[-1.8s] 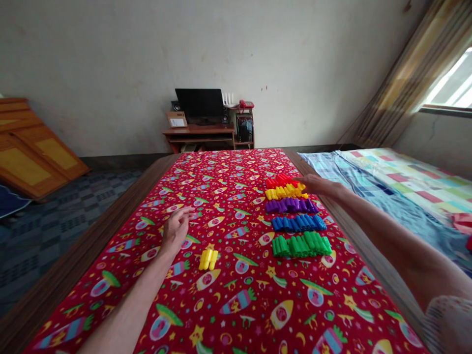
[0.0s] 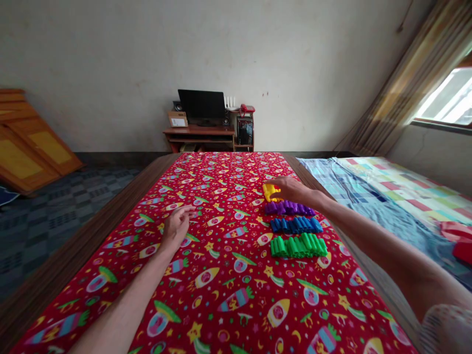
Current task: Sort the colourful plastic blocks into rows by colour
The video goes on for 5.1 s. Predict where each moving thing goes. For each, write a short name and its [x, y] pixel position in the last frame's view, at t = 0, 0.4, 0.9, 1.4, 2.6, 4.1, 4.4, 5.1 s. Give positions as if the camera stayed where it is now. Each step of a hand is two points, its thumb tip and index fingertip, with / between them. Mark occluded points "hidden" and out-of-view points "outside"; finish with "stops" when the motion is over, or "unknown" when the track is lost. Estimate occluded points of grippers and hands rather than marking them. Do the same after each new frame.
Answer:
yellow plastic block: [270, 190] [282, 189] [283, 189] [283, 192] [283, 192] hidden hidden hidden
bunch of colourful plastic blocks: [293, 217] [293, 217] [293, 217] [293, 217] [293, 217] [217, 229] [216, 229] [210, 230]
left hand: [188, 215]/[194, 210] [188, 216]/[195, 210] [188, 216]/[195, 210] [188, 216]/[195, 210] [208, 279]/[222, 271] [198, 215]/[194, 204] [190, 200]/[198, 196] [186, 199]/[194, 193]
right hand: [270, 197]/[263, 186] [284, 194]/[277, 187] [283, 194]/[275, 184] [219, 348]/[234, 338] [260, 306]/[256, 301] [262, 182]/[253, 176] unknown

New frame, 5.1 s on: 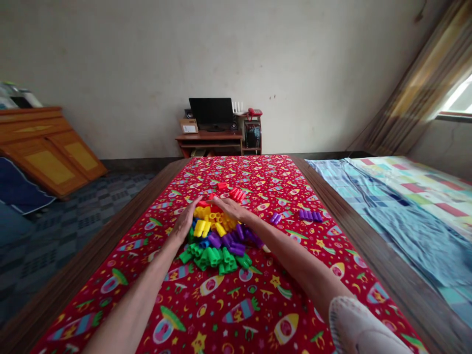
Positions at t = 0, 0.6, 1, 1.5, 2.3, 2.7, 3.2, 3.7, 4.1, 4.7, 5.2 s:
bunch of colourful plastic blocks: [218, 234] [221, 238] [201, 245] [197, 246] [190, 242] [183, 248] [181, 246] [185, 254] [189, 254] [181, 258] [175, 237]
left hand: [194, 203]/[202, 197] [236, 271]/[245, 244] [203, 242]/[205, 224] [181, 217]/[175, 207] [176, 268]/[169, 234] [168, 232]/[168, 212] [162, 200]/[169, 192] [201, 225]/[205, 206] [156, 279]/[146, 243] [175, 239]/[168, 211] [195, 283]/[204, 255]
right hand: [216, 194]/[207, 203] [267, 225]/[264, 217] [208, 209]/[203, 201] [204, 197]/[206, 196] [236, 284]/[216, 246] [182, 222]/[177, 205] [179, 204]/[186, 210] [219, 245]/[211, 218] [253, 276]/[237, 244] [188, 240]/[179, 213] [198, 271]/[182, 255]

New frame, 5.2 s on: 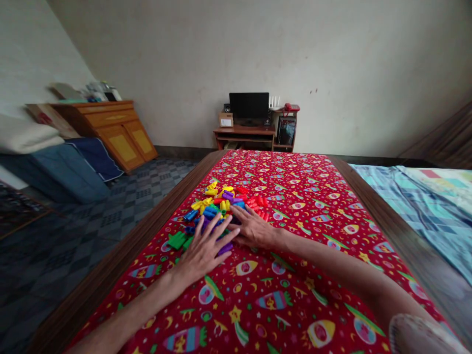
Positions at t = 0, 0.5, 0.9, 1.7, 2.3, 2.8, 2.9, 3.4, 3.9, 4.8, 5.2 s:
bunch of colourful plastic blocks: [218, 217] [221, 220] [220, 224] [221, 228] [242, 238] [247, 240] [248, 241] [258, 236] [273, 218] [275, 221] [278, 215]
left hand: [232, 261]/[243, 239] [200, 207]/[202, 199] [209, 184]/[211, 180] [193, 215]/[198, 204] [237, 236]/[230, 207] [224, 202]/[226, 196] [235, 203]/[238, 197] [225, 269]/[227, 226] [259, 252]/[254, 215] [263, 215]/[266, 198] [273, 240]/[271, 212]
right hand: [235, 252]/[222, 235] [245, 201]/[241, 196] [247, 182]/[246, 178] [231, 179]/[230, 181] [259, 216]/[249, 206] [286, 214]/[279, 204] [281, 216]/[274, 205] [249, 315]/[236, 282] [282, 245]/[275, 233] [302, 219]/[297, 202] [295, 231]/[292, 211]

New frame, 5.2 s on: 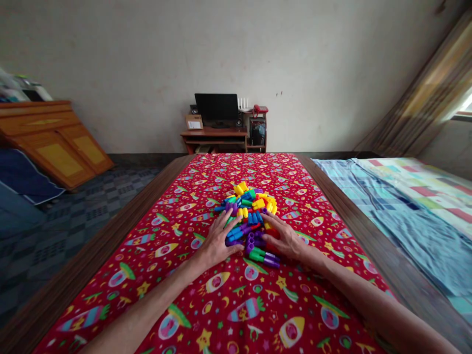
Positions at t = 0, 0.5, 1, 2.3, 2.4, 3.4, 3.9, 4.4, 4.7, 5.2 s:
purple plastic block: hidden hidden hidden hidden hidden [266, 183] [295, 187] [294, 184] [288, 182] [287, 182]
left hand: [243, 247]/[241, 217] [210, 218]/[212, 211] [215, 221]/[215, 212] [216, 221]/[214, 212] [216, 222]/[215, 212] [216, 222]/[216, 213] stops
right hand: [265, 234]/[261, 214] [264, 213]/[261, 210] [267, 214]/[264, 205] [286, 181]/[289, 177] [282, 184]/[282, 182] [264, 186]/[264, 185] [298, 188]/[294, 184] [298, 188]/[295, 188] [293, 186]/[289, 182] [250, 195]/[244, 194]

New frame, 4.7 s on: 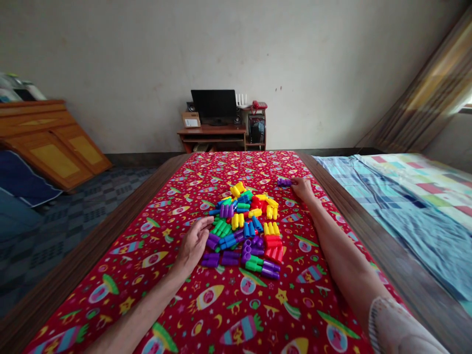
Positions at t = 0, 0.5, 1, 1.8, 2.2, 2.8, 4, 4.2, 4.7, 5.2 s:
purple three-tube plastic block: [227, 210] [227, 210] [225, 211] [300, 178] [295, 183] stops
purple plastic block: [212, 242] [212, 242] [212, 242] [212, 242] [212, 242] [208, 245] [294, 187] [303, 182] stops
purple plastic block: [210, 260] [210, 260] [210, 260] [210, 260] [210, 260] [210, 260] [210, 260] [210, 260] [207, 265] [212, 243]
left hand: [210, 229]/[212, 220] [209, 230]/[212, 220] [209, 228]/[210, 217] [210, 228]/[211, 219] [211, 229]/[212, 221] [201, 224]/[204, 217] stops
right hand: [294, 186]/[289, 182] [247, 197]/[241, 197] [227, 213]/[223, 208] [304, 176]/[300, 175] [299, 181]/[296, 185] [215, 243]/[213, 243] unknown

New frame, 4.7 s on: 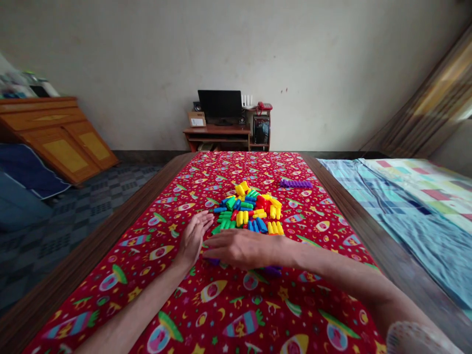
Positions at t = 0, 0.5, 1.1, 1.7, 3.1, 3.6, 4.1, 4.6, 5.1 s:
purple plastic block: [212, 259] [218, 239] [291, 180] stops
purple three-tube plastic block: [251, 247] [251, 247] [251, 247] [251, 247] [289, 206] [299, 185] stops
purple plastic block: hidden hidden hidden hidden [258, 252] [258, 252] [258, 252] [260, 253] [255, 225]
left hand: [206, 220]/[207, 214] [206, 219]/[207, 213] [209, 221]/[209, 214] [211, 222]/[210, 215] [211, 222]/[210, 214] [211, 222]/[210, 214] [211, 220]/[211, 216] [252, 248]/[262, 240] [259, 228]/[252, 217]
right hand: [224, 257]/[210, 259] [224, 240]/[211, 236] [293, 185]/[285, 178] [260, 225]/[257, 226] [287, 212]/[288, 204] [298, 191]/[293, 185] [299, 184]/[291, 178] [274, 208]/[285, 218] [263, 226]/[256, 224]

